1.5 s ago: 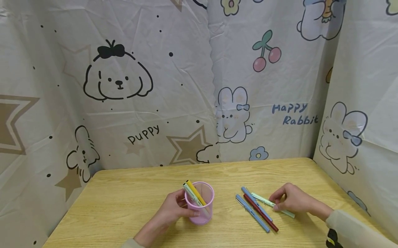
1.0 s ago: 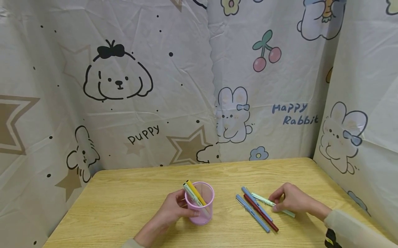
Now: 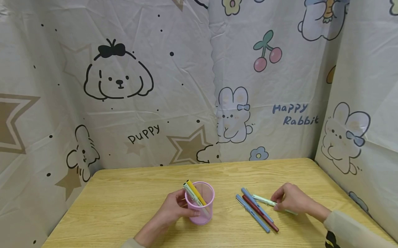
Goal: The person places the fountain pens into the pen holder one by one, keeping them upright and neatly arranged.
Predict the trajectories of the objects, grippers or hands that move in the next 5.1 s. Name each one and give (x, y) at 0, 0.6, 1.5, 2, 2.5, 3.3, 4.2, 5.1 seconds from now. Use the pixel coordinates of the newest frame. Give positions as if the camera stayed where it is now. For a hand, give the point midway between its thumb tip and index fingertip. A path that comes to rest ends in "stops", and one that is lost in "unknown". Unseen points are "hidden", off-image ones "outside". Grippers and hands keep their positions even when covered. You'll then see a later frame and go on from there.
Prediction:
light green fountain pen: (275, 205) (275, 202) (272, 199) (269, 198) (266, 197) (260, 195) (244, 191) (229, 182)
right hand: (271, 204) (272, 201) (267, 197) (265, 197) (261, 196) (256, 194) (241, 188) (226, 181)

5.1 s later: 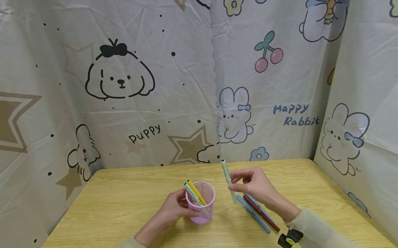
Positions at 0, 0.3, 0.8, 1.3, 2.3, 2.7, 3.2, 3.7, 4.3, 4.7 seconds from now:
light green fountain pen: (229, 182) (224, 178) (215, 173) (209, 175) (205, 181) (205, 182) (204, 183) (199, 194) stops
right hand: (227, 181) (222, 178) (213, 172) (207, 174) (203, 180) (203, 181) (202, 181) (210, 179) (238, 182) (250, 188)

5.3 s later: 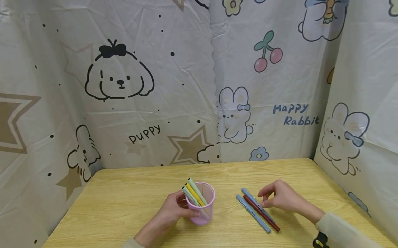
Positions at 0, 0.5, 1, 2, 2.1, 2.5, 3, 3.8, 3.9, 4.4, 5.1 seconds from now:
blue fountain pen: (257, 205) (258, 205) (258, 205) (265, 204) stops
right hand: (257, 200) (257, 202) (257, 204) (266, 203) (266, 203) (262, 202) stops

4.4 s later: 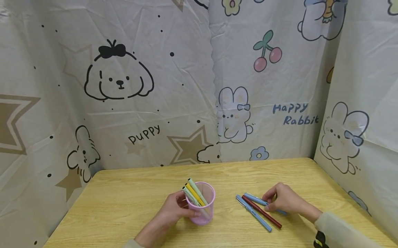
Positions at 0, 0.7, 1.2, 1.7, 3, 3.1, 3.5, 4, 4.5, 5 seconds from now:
blue fountain pen: (266, 204) (266, 203) (266, 202) (265, 202) (249, 192) (249, 191) (244, 189) (237, 184) (229, 179) (216, 173)
right hand: (261, 204) (262, 203) (262, 202) (261, 201) (246, 190) (245, 189) (240, 187) (233, 184) (226, 179) (214, 174)

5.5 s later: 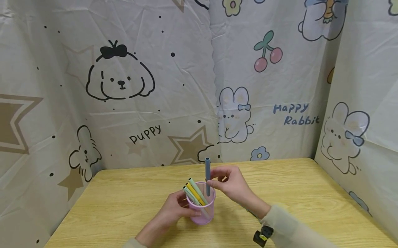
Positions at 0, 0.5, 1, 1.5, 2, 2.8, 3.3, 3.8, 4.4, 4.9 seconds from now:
blue fountain pen: (208, 178) (207, 182) (206, 185) (206, 205) stops
right hand: (206, 179) (205, 182) (204, 185) (214, 184) (235, 188) (250, 198) (256, 203) (258, 207) (260, 208) (262, 206)

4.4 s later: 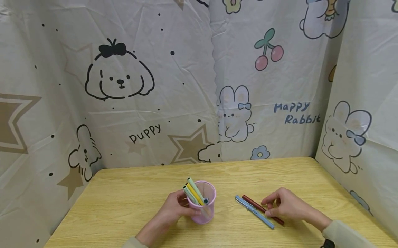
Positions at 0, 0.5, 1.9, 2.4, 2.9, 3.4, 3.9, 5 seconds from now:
dark red fountain pen: (264, 210) (264, 207) (265, 205) (265, 205) (266, 205) (265, 204) (264, 201) (247, 189)
right hand: (260, 207) (262, 206) (259, 205) (259, 205) (259, 206) (260, 205) (258, 200) (242, 187)

